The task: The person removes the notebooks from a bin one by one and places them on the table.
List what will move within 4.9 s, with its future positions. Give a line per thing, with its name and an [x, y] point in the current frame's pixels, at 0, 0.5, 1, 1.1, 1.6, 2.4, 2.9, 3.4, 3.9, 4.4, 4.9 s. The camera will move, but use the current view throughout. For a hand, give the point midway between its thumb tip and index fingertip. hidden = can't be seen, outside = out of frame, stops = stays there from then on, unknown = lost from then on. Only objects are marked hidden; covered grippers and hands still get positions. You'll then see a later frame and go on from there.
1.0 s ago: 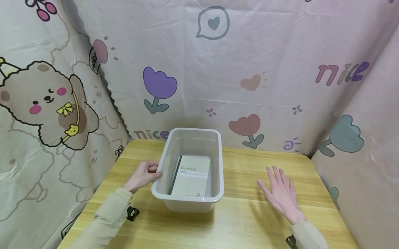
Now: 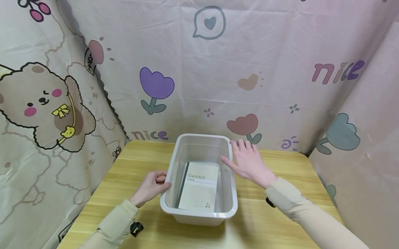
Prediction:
cream notebook with gray spine: [199, 187] [199, 187] [199, 187] [199, 187] [199, 187] [199, 187] [196, 187] [196, 186] [199, 183] [205, 176] [208, 165]
right hand: [223, 151] [201, 147] [189, 152] [188, 154] [188, 167] [189, 174] [189, 174] [190, 173] [188, 170] [187, 163] [186, 150]

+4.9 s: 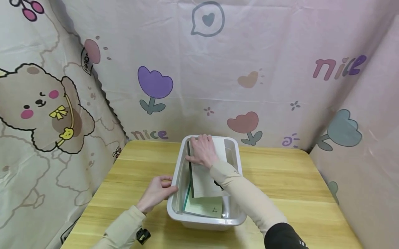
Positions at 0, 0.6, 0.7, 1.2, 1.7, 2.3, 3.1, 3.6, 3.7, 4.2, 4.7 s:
white plastic bin: [208, 181] [204, 181] [203, 181] [200, 181] stops
cream notebook with gray spine: [209, 167] [228, 140] [235, 138] [261, 151] [255, 169] [251, 179] [250, 181] stops
left hand: [172, 186] [167, 187] [166, 188] stops
right hand: [186, 150] [202, 118] [209, 117] [238, 130] [236, 152] [233, 162] [232, 159] [233, 151] [233, 149] [232, 139] [203, 143]

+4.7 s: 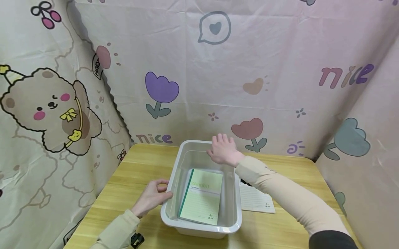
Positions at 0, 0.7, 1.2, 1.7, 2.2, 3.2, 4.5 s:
green notebook: [201, 196] [201, 196] [201, 196] [201, 196] [201, 196] [201, 192] [207, 178]
right hand: [207, 147] [190, 158] [188, 174] [190, 178] [189, 177] [187, 175] [188, 161]

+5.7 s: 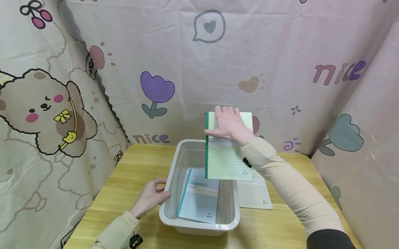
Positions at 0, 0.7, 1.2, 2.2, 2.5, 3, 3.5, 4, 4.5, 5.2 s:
green notebook: [229, 146] [287, 169] [295, 183] [286, 189] stops
right hand: [208, 126] [265, 152] [274, 168] [269, 162] [261, 158] [247, 150] [224, 150] [199, 155] [186, 162] [187, 177]

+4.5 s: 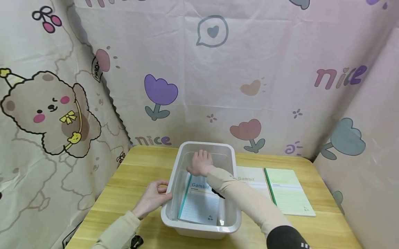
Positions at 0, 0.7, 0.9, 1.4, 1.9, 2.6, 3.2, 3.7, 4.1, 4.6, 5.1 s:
light blue notebook: [201, 197] [201, 197] [201, 197] [201, 197] [200, 196] [201, 194] [204, 193] [206, 190] [205, 184] [203, 177] [204, 165]
right hand: [188, 163] [188, 179] [190, 182] [189, 180] [188, 179] [187, 178] [189, 177] [189, 173] [186, 167] [181, 157] [180, 143]

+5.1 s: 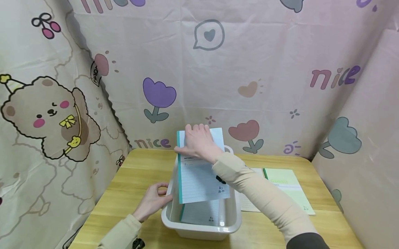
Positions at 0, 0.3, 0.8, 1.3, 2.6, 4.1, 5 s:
light blue notebook: [203, 165] [216, 161] [244, 162] [267, 171] [262, 211] [263, 216] [263, 216]
right hand: [179, 144] [191, 138] [222, 140] [246, 149] [240, 190] [239, 187] [237, 158]

